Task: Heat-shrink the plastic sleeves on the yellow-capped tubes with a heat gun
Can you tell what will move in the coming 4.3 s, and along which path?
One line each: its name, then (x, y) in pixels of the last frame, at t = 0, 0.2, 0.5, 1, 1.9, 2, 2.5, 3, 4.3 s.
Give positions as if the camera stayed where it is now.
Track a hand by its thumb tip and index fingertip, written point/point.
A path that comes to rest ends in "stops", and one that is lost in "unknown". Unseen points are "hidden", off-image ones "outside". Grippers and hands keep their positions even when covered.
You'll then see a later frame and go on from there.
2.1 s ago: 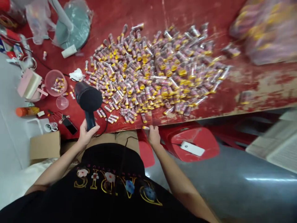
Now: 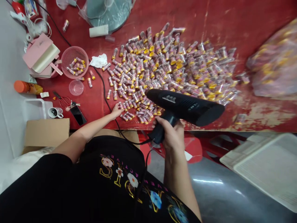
black heat gun: (180, 109) (180, 99) (201, 83) (241, 70) (290, 10) (291, 9) (265, 34) (230, 25) (178, 38)
pile of yellow-capped tubes: (167, 74) (164, 72) (161, 71) (165, 71) (164, 77) (165, 77) (163, 74) (164, 78) (161, 82)
left hand: (125, 109)/(121, 102) (121, 104)/(118, 97) (128, 99)/(127, 88) (151, 81)/(152, 71) (163, 44)/(167, 34) (175, 45)/(180, 34) (153, 59)/(157, 49) (138, 71)/(139, 63) (121, 78)/(119, 69)
right hand: (156, 117)/(163, 117) (158, 109)/(164, 108) (175, 97)/(180, 96) (208, 87)/(208, 88) (252, 39)/(257, 39) (254, 38)/(260, 36) (227, 54)/(225, 60) (197, 44)/(198, 50) (162, 59)/(168, 57)

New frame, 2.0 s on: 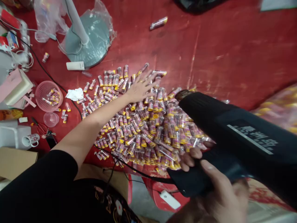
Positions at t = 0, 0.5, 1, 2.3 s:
black heat gun: (237, 141) (214, 150) (170, 130) (126, 117)
pile of yellow-capped tubes: (146, 118) (141, 119) (139, 125) (133, 131)
left hand: (150, 95)/(156, 84) (126, 106)/(132, 96) (112, 114)/(114, 105) (95, 117)/(95, 108)
right hand: (194, 159)/(208, 151) (171, 157)/(178, 153) (136, 139)/(147, 135) (112, 132)/(122, 127)

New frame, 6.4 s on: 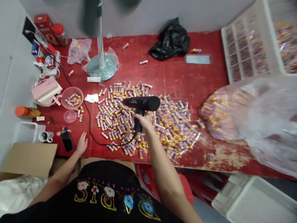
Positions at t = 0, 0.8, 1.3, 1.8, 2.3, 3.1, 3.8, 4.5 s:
black heat gun: (141, 105) (159, 161) (149, 179) (153, 186) (156, 188) (182, 185) (190, 166) (177, 137)
left hand: (86, 139)/(86, 132) (87, 142)/(87, 136) (99, 143)/(103, 137) (105, 151)/(108, 147) (102, 148)/(105, 144) (103, 143)/(105, 139) (114, 142)/(116, 138) (112, 145)/(114, 141)
right hand: (133, 113)/(138, 112) (143, 166)/(148, 167) (135, 181)/(139, 177) (136, 183)/(141, 181) (142, 183)/(146, 182) (164, 179)/(168, 178) (166, 168)/(169, 167) (157, 143)/(162, 144)

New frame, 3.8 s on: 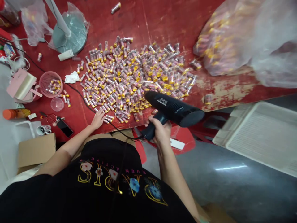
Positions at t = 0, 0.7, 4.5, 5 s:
black heat gun: (170, 110) (153, 86) hidden (126, 39)
left hand: (105, 117)/(107, 113) (104, 121)/(106, 116) (112, 107)/(112, 107) (94, 115)/(97, 119)
right hand: (148, 120)/(153, 119) (137, 101)/(142, 100) unknown

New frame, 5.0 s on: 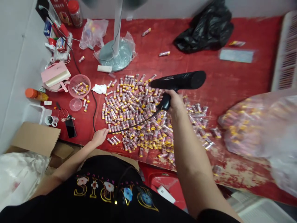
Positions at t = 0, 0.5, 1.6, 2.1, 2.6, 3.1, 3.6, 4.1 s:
black heat gun: (176, 83) (162, 85) (218, 183) (191, 164) (175, 151) (175, 143) (160, 130) (156, 123)
pile of yellow-capped tubes: (148, 118) (148, 118) (167, 117) (168, 118) (167, 118) (167, 115) (162, 111) (160, 110)
left hand: (108, 129)/(108, 133) (103, 132)/(103, 131) (164, 144)/(174, 141) (155, 117)/(161, 113) (149, 112)/(156, 103) (143, 105)/(147, 95) (133, 96)/(136, 89) (131, 98)/(134, 90)
right hand: (163, 87)/(167, 90) (147, 96)/(151, 97) (192, 180)/(192, 177) (174, 162)/(174, 157) (156, 147)/(156, 146) (156, 140)/(156, 140) (145, 130)/(144, 130) (141, 122)/(142, 123)

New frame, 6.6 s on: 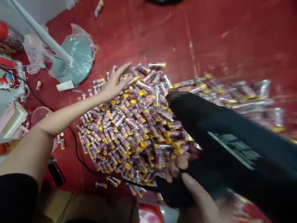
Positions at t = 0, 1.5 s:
black heat gun: (225, 149) (115, 131)
pile of yellow-capped tubes: (144, 121) (105, 155)
left hand: (134, 77)/(136, 64) (73, 115)/(73, 108)
right hand: (178, 171)/(184, 171) (101, 146)/(112, 137)

